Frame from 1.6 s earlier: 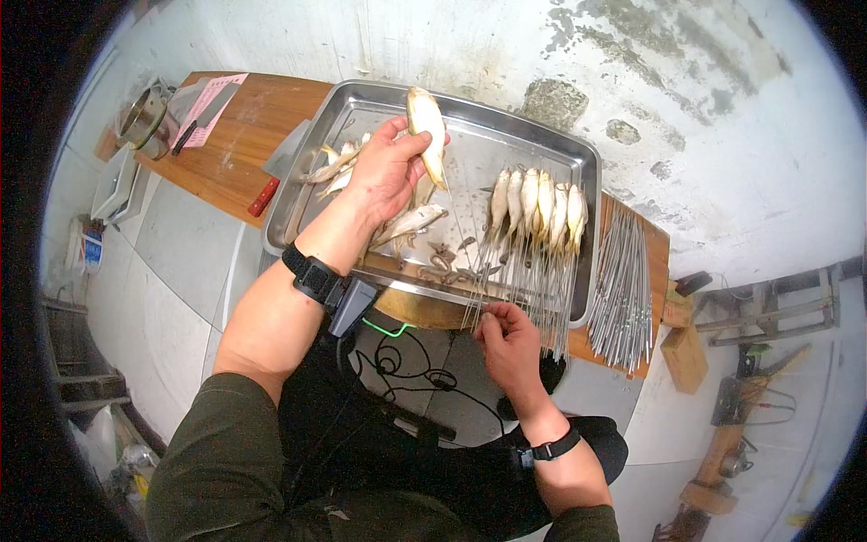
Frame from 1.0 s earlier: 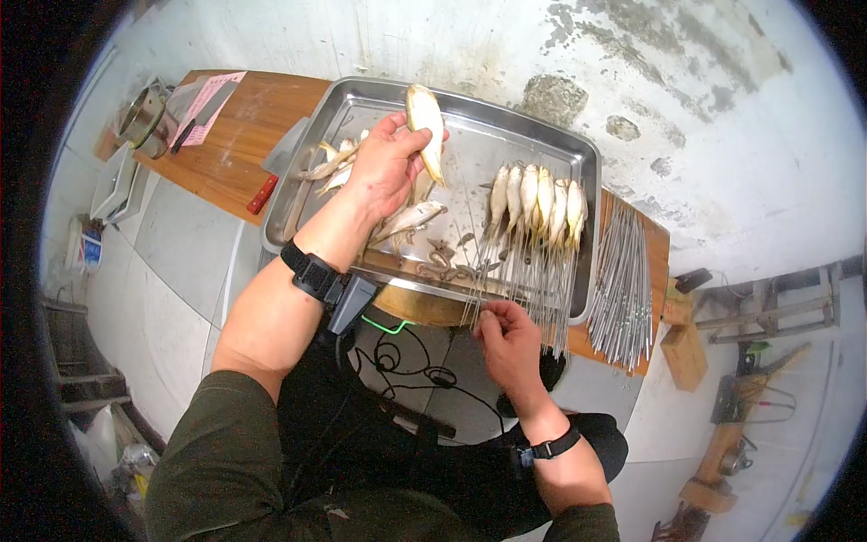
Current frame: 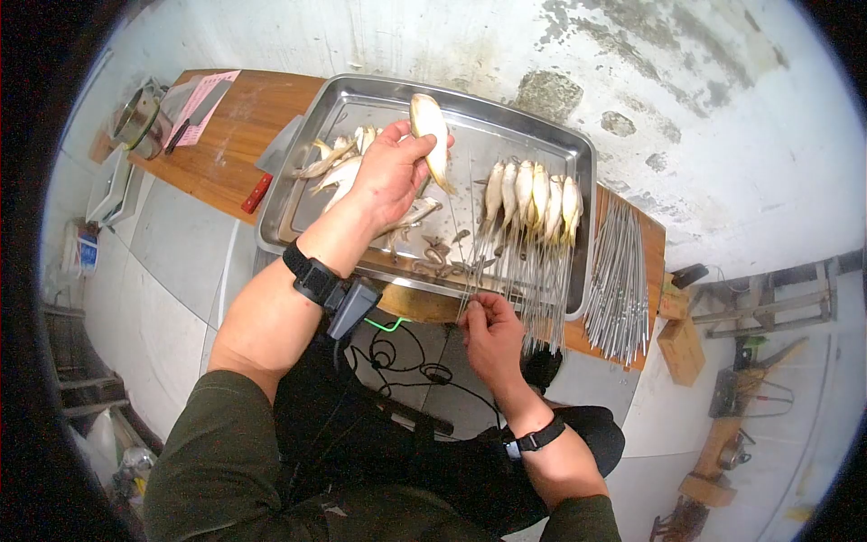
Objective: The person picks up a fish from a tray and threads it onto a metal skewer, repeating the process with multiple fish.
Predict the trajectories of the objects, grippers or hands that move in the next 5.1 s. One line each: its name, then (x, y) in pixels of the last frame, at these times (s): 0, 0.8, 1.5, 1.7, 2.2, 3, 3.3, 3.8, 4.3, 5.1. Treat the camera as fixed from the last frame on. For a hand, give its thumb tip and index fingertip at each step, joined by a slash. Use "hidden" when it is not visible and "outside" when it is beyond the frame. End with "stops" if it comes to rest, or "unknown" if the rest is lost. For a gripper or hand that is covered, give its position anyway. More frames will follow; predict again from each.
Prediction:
small yellowish fish: (431, 134) (428, 132) (433, 134) (429, 137) (431, 145) (436, 160) (429, 160) (442, 174) (455, 169) (424, 130)
pair of thin metal skewers: (467, 241) (467, 233) (471, 228) (467, 227) (470, 227) (472, 228) (468, 228) (473, 230) (482, 220) (460, 220)
left hand: (431, 137)/(434, 125) (429, 135)/(432, 122) (429, 130)/(438, 125) (419, 123)/(433, 120) (418, 120)/(435, 122) (424, 124)/(442, 128) (415, 117)/(432, 122) (433, 131)/(445, 137) (443, 149)/(448, 155) (424, 133)/(437, 132)
right hand: (472, 303)/(471, 301) (469, 296)/(469, 292) (472, 290)/(470, 287) (472, 290)/(470, 287) (475, 287)/(474, 284) (476, 285)/(475, 281) (475, 286)/(474, 283) (474, 284)/(473, 280) (484, 277)/(484, 272) (482, 292)/(484, 278)

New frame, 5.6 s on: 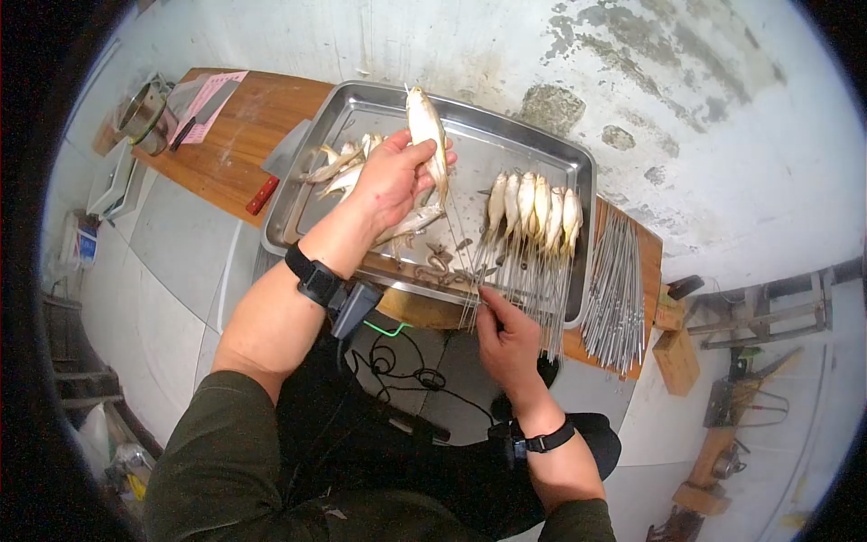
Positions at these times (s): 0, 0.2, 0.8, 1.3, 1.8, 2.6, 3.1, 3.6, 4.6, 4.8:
small yellowish fish: (427, 135) (426, 135) (426, 131) (433, 133) (433, 134) (439, 142) (442, 146) (442, 156) (433, 160) (434, 164)
left hand: (432, 143)/(440, 135) (431, 143)/(440, 135) (440, 151)/(441, 134) (447, 157)/(449, 138) (447, 155)/(451, 142) (449, 155)/(454, 149) (443, 147)/(453, 149) (439, 144)/(451, 149) (423, 127)/(441, 132) (425, 130)/(441, 138)
right hand: (483, 309)/(485, 291) (483, 310)/(485, 293) (486, 313)/(486, 296) (486, 313)/(485, 297) (481, 312)/(482, 296) (464, 304)/(467, 289) (465, 298)/(466, 286) (464, 293)/(466, 280) (454, 301)/(458, 292) (455, 295)/(459, 286)

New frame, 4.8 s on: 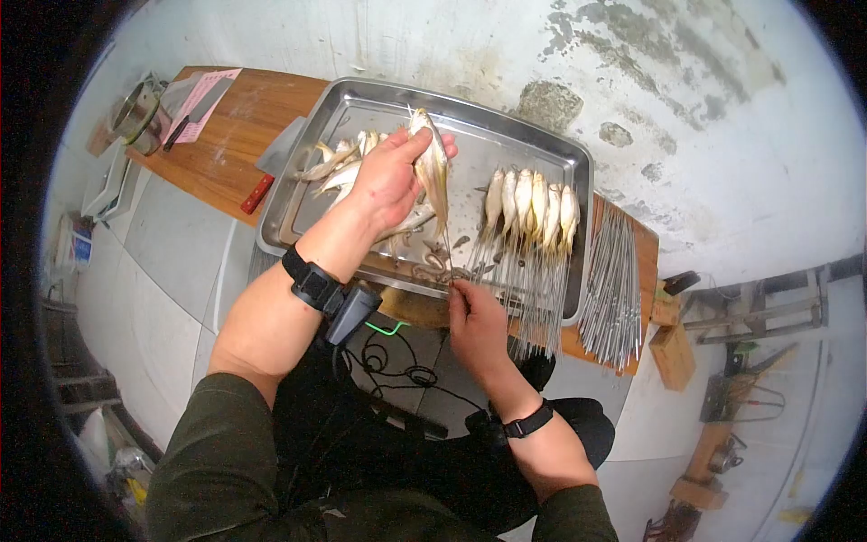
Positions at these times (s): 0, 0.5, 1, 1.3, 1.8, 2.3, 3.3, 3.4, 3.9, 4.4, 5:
small yellowish fish: (431, 161) (440, 176) (440, 175) (440, 178) (439, 173) (568, 211) stops
small silvery fish: (341, 176) (341, 176) (341, 176) (341, 176) (341, 176) (347, 174) (354, 172) (362, 171) (364, 170) (349, 153) (373, 158)
pair of thin metal skewers: (446, 237) (451, 241) (453, 240) (452, 243) (462, 241) (562, 262) (559, 269) (559, 269) (559, 269) (559, 269) hidden
left hand: (423, 128)/(439, 135) (437, 143)/(449, 149) (436, 141)/(449, 147) (438, 146)/(451, 151) (432, 138)/(442, 147) (388, 115)/(395, 121) (353, 171)/(354, 162) (354, 166)/(357, 158) (361, 168)/(361, 155) (352, 142)/(345, 145) (368, 136)/(373, 134)
right hand: (453, 293)/(457, 284) (459, 288)/(461, 280) (461, 287)/(462, 279) (461, 285)/(462, 280) (478, 285)/(478, 284) (557, 280)/(558, 276) (548, 330)/(562, 314) (542, 330)/(554, 316) (537, 320)/(554, 311) (560, 320)/(565, 313) (590, 323)/(586, 327)

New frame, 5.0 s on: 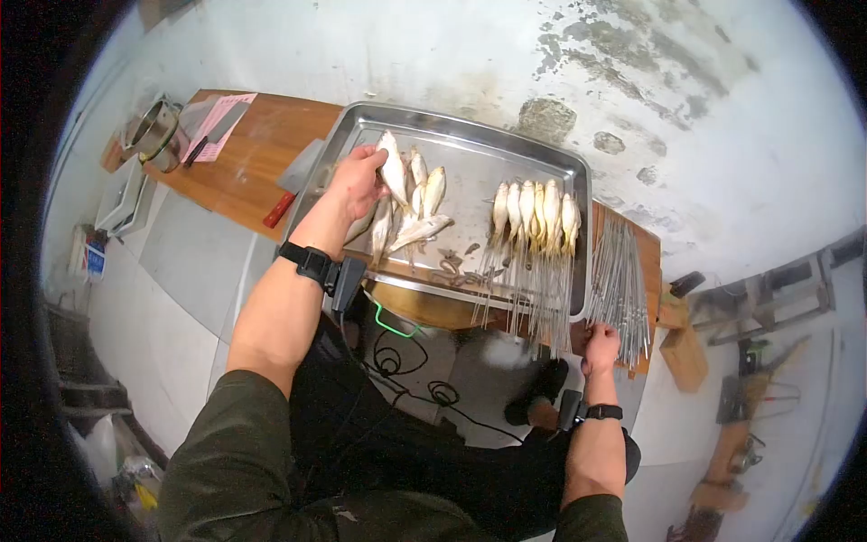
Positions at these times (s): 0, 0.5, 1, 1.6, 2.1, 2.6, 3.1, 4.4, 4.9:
small silvery fish: (393, 168) (424, 185) (458, 179) (450, 173) (452, 174) (452, 175) (461, 182) (435, 152) (434, 153)
pair of thin metal skewers: (600, 285) (606, 258) (484, 246) (471, 253) stops
left hand: (384, 153)/(389, 151) (419, 165)/(426, 162) (451, 168)/(459, 167) (449, 168)/(454, 163) (454, 166)/(457, 161) (456, 169)/(456, 164) (464, 178)/(464, 173) (431, 148)/(439, 140) (434, 154)/(436, 136)
right hand: (597, 323)/(594, 327) (588, 313)/(592, 311) (494, 300)/(494, 294) (479, 298)/(479, 292) (482, 296)/(480, 291) (481, 283)/(475, 281) (482, 280)/(475, 277) (489, 304)/(487, 298) (486, 306)/(485, 303)

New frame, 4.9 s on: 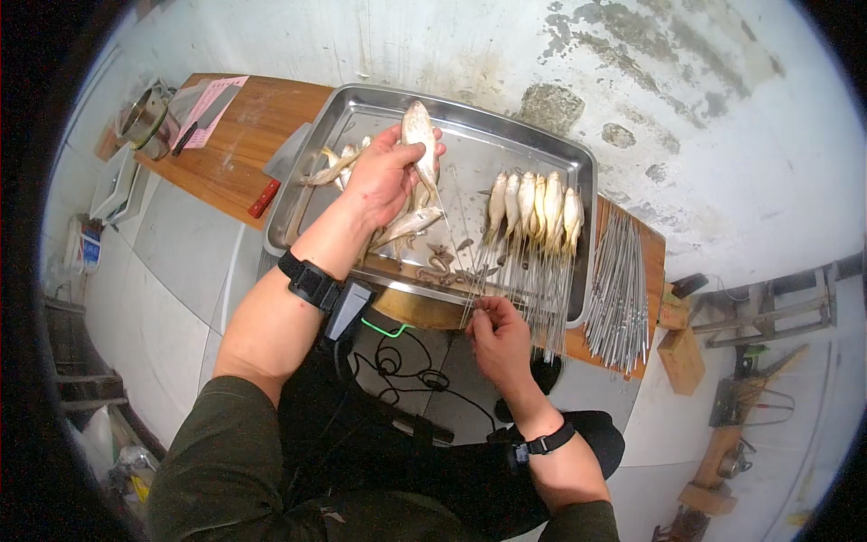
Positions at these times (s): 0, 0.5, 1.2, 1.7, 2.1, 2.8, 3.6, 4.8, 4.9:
left hand: (422, 143)/(426, 124) (423, 144)/(430, 128) (428, 145)/(435, 130) (428, 144)/(433, 128) (429, 144)/(432, 127) (433, 150)/(434, 126) (435, 152)/(436, 129) stops

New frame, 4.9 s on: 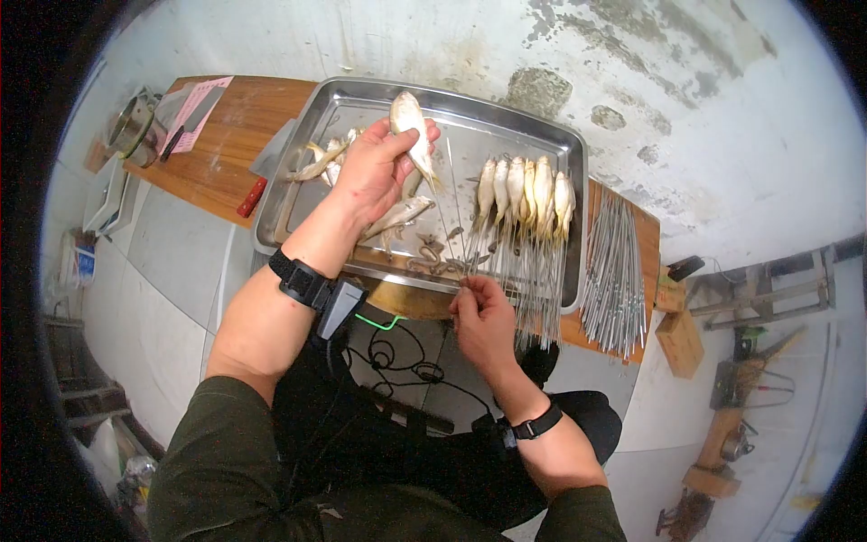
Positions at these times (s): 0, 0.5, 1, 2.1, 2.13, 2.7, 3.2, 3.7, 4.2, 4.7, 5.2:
small silvery fish: (412, 133) (410, 133) (413, 136) (415, 143) (415, 142) (415, 151) (413, 156) (423, 170) (431, 173) (438, 164) (406, 132)
left hand: (417, 135)/(422, 121) (413, 132)/(420, 120) (415, 133)/(422, 122) (414, 133)/(425, 130) (413, 132)/(424, 129) (404, 121)/(422, 126) (400, 120)/(416, 123) (412, 132)/(425, 136) (421, 139)/(434, 144) (437, 164)/(449, 165) (403, 135)/(415, 130)
right hand: (462, 290)/(462, 284) (460, 289)/(460, 284) (459, 285)/(457, 282) (457, 275)/(456, 269) (457, 275)/(456, 269) (454, 272)/(454, 268) (454, 271)/(452, 268) (451, 267)/(449, 264) (458, 260)/(456, 258) (459, 262)/(457, 261) (465, 285)/(469, 264)

